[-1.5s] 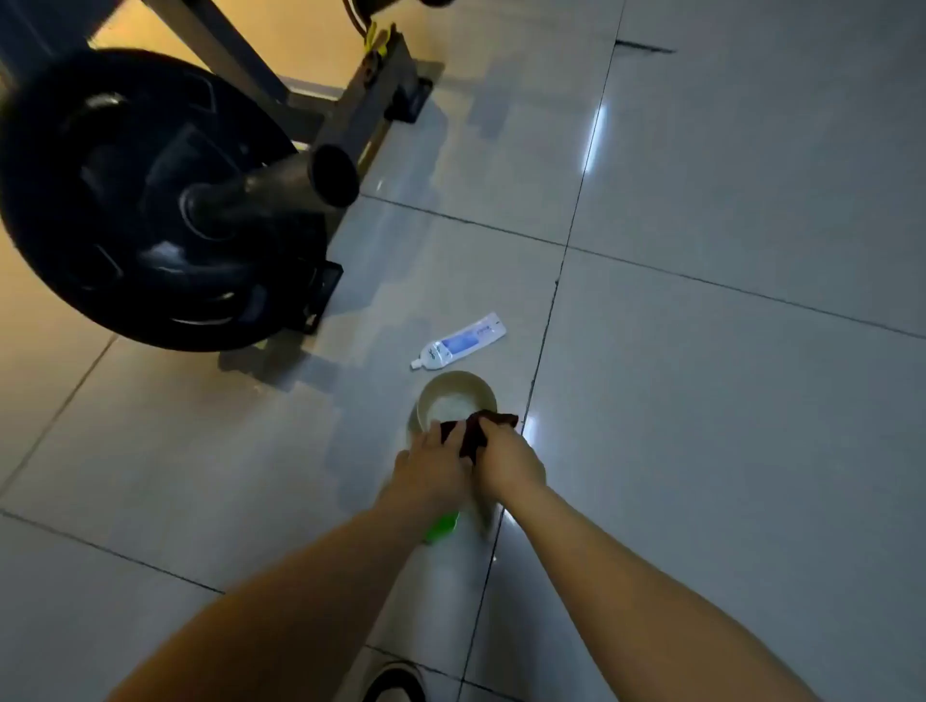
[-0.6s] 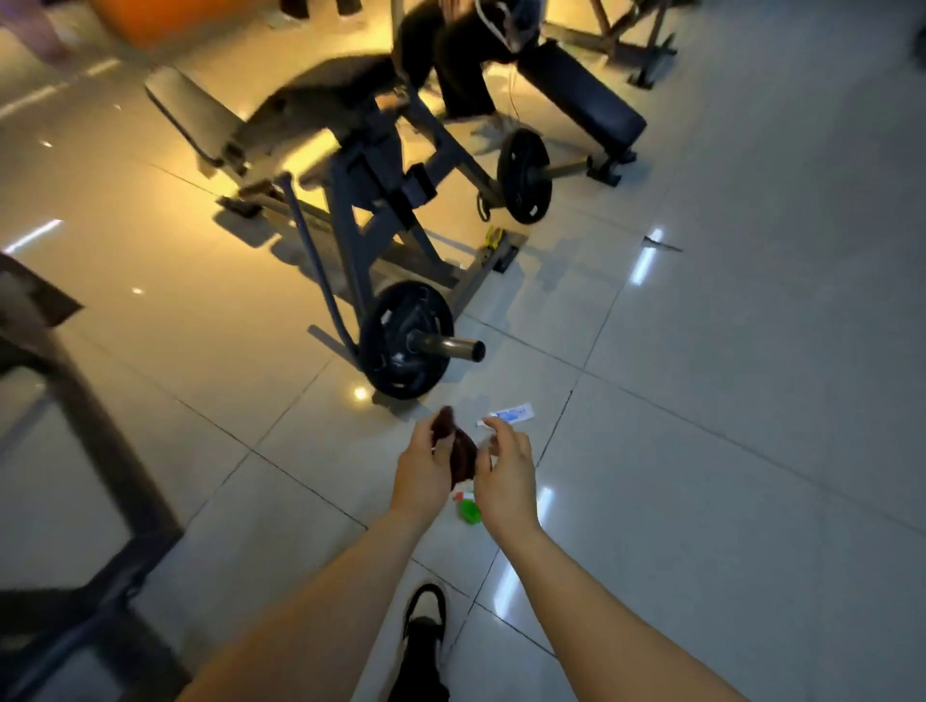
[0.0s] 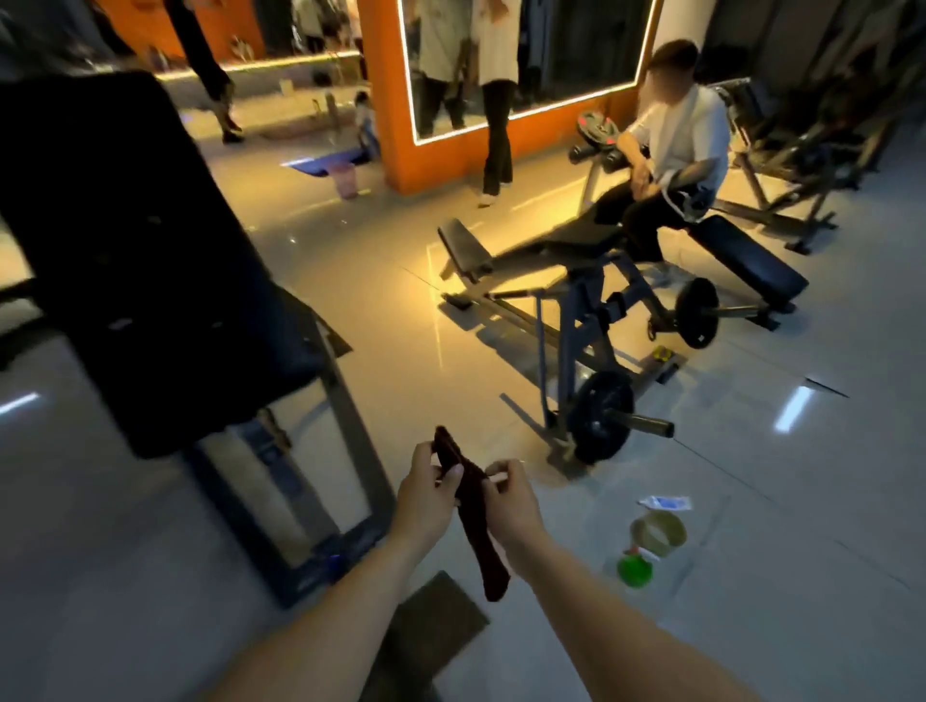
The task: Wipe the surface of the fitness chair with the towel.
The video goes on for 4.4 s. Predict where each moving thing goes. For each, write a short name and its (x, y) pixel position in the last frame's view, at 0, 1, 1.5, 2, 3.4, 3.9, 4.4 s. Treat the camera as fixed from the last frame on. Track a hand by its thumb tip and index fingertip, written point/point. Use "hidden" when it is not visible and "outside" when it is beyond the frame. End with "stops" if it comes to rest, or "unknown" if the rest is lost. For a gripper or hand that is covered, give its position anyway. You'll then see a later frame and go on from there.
dark red towel: (473, 510) (23, 419) (94, 367) (120, 325) (198, 309) (210, 295) (205, 299)
left hand: (459, 465)/(450, 453) outside/(29, 388) (63, 361)/(84, 329) (76, 351)/(97, 337) (147, 341)/(173, 319) (169, 352)/(188, 329) (165, 353)/(183, 324)
right hand: (486, 484)/(484, 478) (65, 391)/(48, 382) (110, 393)/(128, 360) (121, 346)/(128, 321) (185, 337)/(188, 312) (202, 325)/(203, 298) (188, 339)/(194, 315)

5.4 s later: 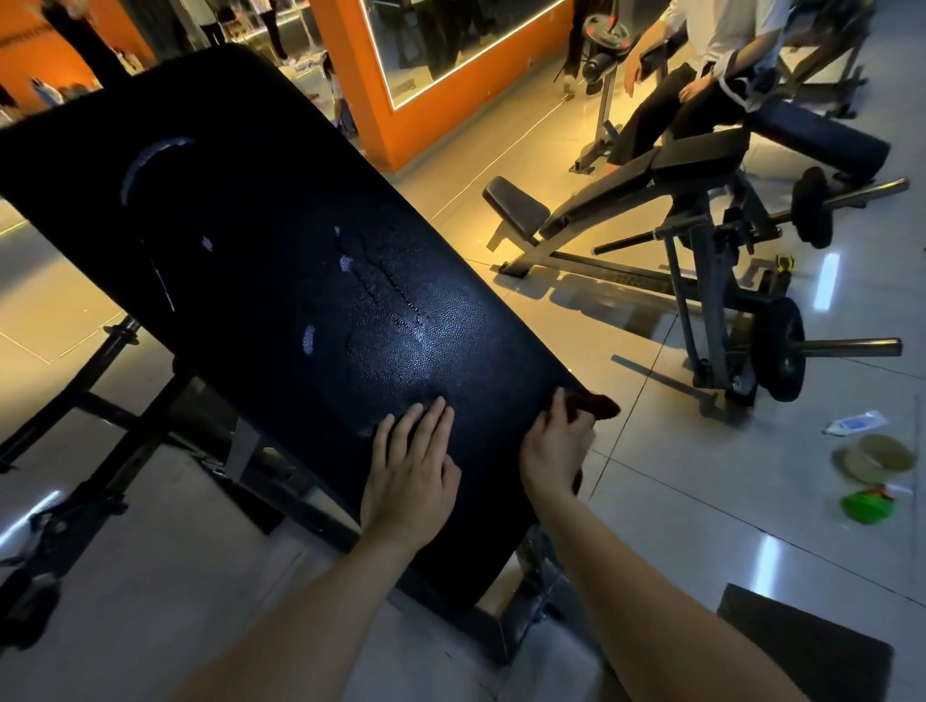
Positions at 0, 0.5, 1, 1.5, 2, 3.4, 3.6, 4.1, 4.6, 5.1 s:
dark red towel: (583, 408) (583, 436) (521, 430) (460, 462) (440, 528) (357, 375) (388, 351) (487, 304) (578, 356) (558, 360)
left hand: (442, 457)/(442, 410) (439, 461)/(442, 416) (376, 529)/(389, 475) (358, 526)/(350, 470) (431, 502)/(439, 495) (332, 436)/(329, 395) (364, 432)/(363, 386) (399, 422)/(394, 374) (455, 431)/(451, 383) (455, 432)/(450, 387)
right hand: (543, 411)/(558, 387) (545, 445)/(570, 415) (482, 452)/(504, 412) (439, 512)/(435, 464) (444, 487)/(448, 447) (354, 424)/(345, 376) (406, 372)/(412, 333) (469, 328)/(474, 293) (560, 368)/(567, 347) (534, 388)/(542, 353)

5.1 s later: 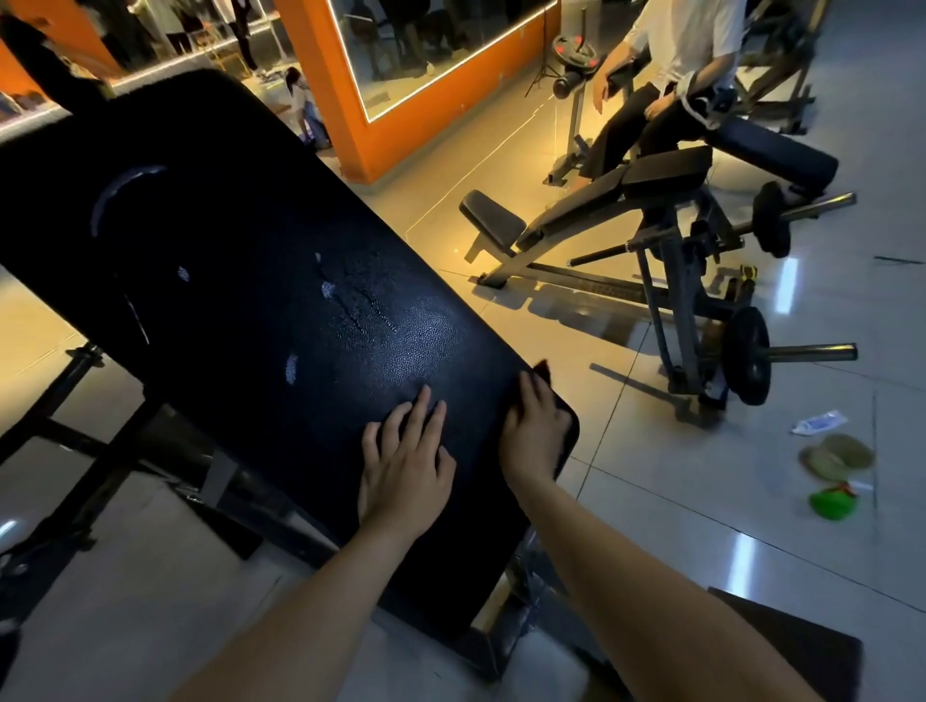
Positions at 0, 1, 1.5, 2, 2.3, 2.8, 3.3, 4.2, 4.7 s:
dark red towel: (540, 379) (264, 351) (286, 374) (284, 353) (394, 348) (354, 319) (300, 275) (277, 238) (360, 243)
left hand: (441, 454)/(435, 409) (230, 456)/(210, 397) (213, 458)/(206, 403) (239, 438)/(224, 389) (264, 419)/(246, 378) (298, 421)/(269, 380) (281, 381)/(253, 336) (292, 345)/(267, 299) (344, 363)/(328, 326)
right hand: (517, 407)/(525, 372) (238, 384)/(250, 341) (264, 400)/(281, 360) (266, 390)/(266, 353) (385, 391)/(389, 347) (365, 371)/(343, 326) (324, 321)/(291, 279) (302, 286)/(273, 249) (349, 280)/(350, 244)

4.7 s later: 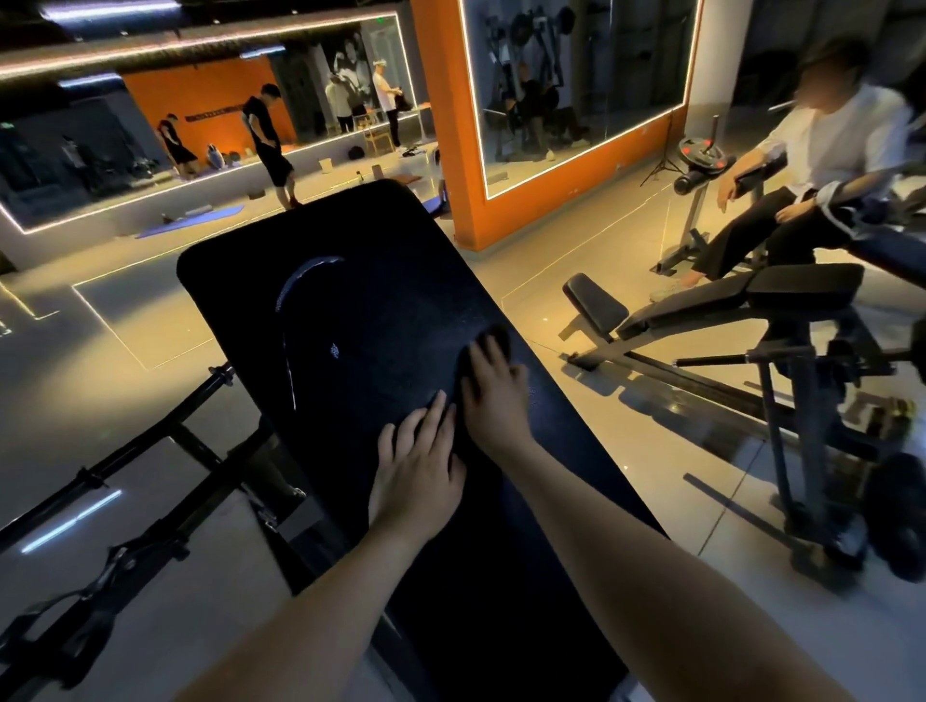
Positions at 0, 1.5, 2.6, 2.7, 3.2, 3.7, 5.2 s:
dark red towel: (488, 343) hidden (359, 399) (427, 381) (422, 323) (374, 334) (250, 340)
left hand: (454, 458)/(443, 415) (426, 629)/(457, 582) (272, 422)/(248, 373) (272, 413)/(248, 368) (266, 406)/(246, 364) (261, 408)/(245, 367) (264, 380)/(241, 332)
right hand: (472, 376)/(478, 341) outside/(562, 669) (365, 430)/(360, 378) (412, 411)/(426, 365) (409, 347)/(419, 310) (356, 371)/(363, 332) (249, 345)/(239, 319)

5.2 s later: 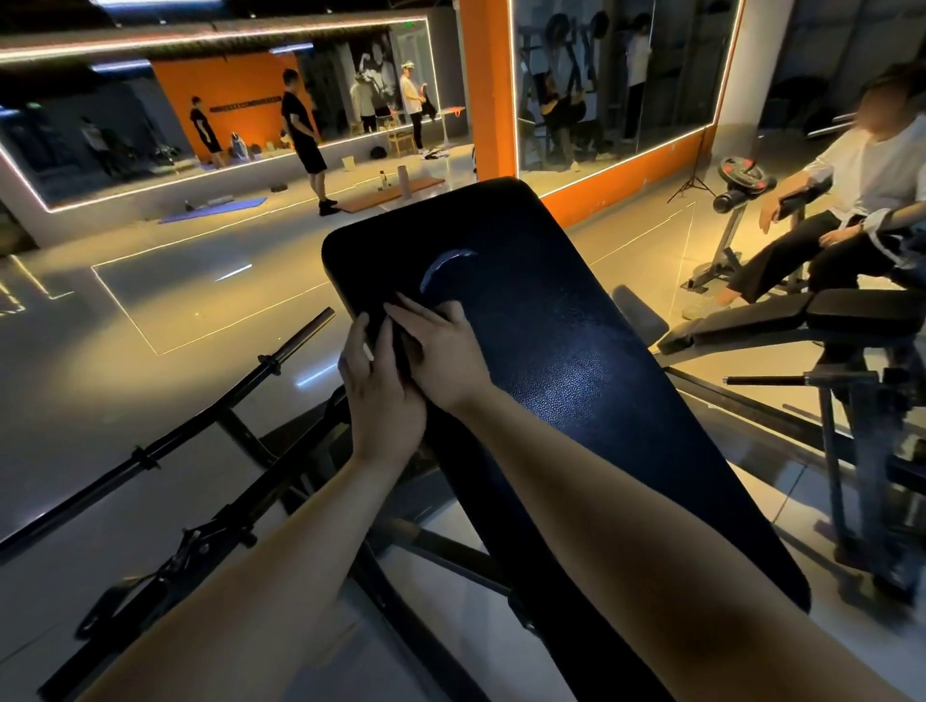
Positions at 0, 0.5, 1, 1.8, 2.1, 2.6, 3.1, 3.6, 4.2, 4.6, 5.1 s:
dark red towel: (404, 330) (409, 287) (413, 272) (562, 224) (502, 233) (472, 195) (450, 191) (448, 209) (371, 274) (359, 292) (433, 261)
left hand: (409, 371)/(392, 321) (434, 346)/(405, 304) (424, 331)/(400, 289) (443, 301)/(426, 270) (487, 294)/(476, 255) (468, 253)/(449, 216) (452, 248)/(441, 216) (454, 270)/(443, 241) (381, 305)/(342, 259) (388, 338)/(345, 284) (389, 342)/(374, 287)
right hand: (407, 335)/(391, 308) (415, 297)/(396, 273) (416, 292)/(395, 268) (539, 246)/(542, 220) (507, 254)/(500, 223) (479, 234)/(466, 205) (459, 235)/(439, 208) (454, 245)/(442, 212) (392, 291)/(367, 268) (378, 306)/(355, 282) (432, 281)/(438, 245)

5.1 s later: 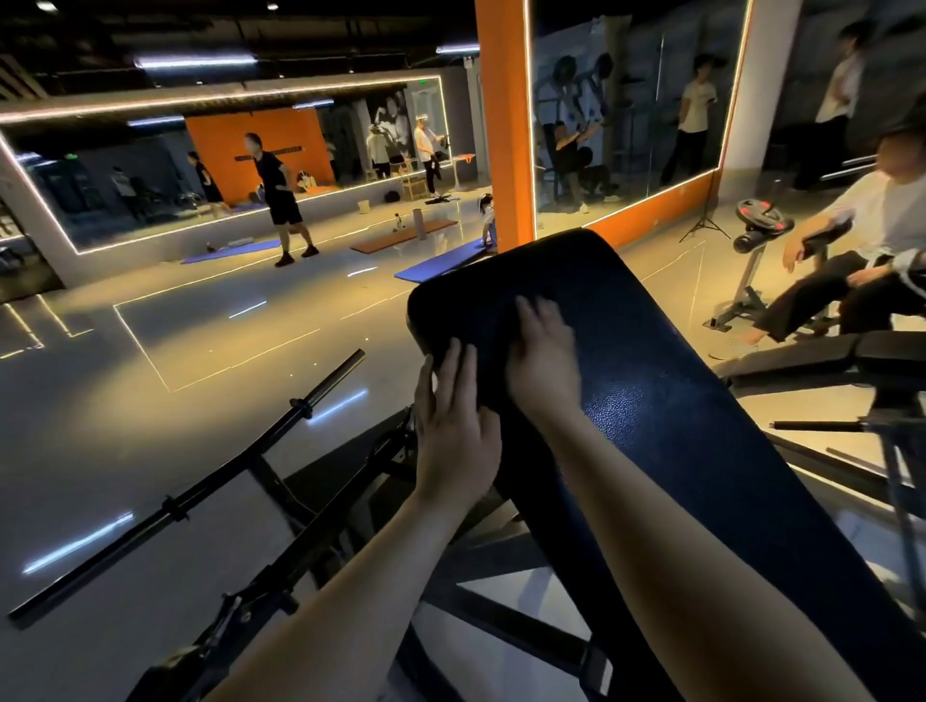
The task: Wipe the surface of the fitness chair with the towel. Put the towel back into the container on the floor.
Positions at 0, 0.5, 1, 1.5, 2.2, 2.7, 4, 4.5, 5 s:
dark red towel: (521, 316) (525, 247) (503, 301) (680, 355) (615, 444) (879, 546) outside outside hidden
left hand: (485, 403)/(468, 345) (502, 342)/(485, 301) (506, 370)/(487, 331) (568, 469)/(540, 420) (597, 569)/(575, 507) (755, 635)/(735, 570) outside outside unknown
right hand: (522, 337)/(524, 300) (521, 288)/(510, 251) (509, 336)/(496, 298) (657, 384)/(666, 346) (625, 517)/(599, 462) (849, 565)/(844, 527) outside outside unknown

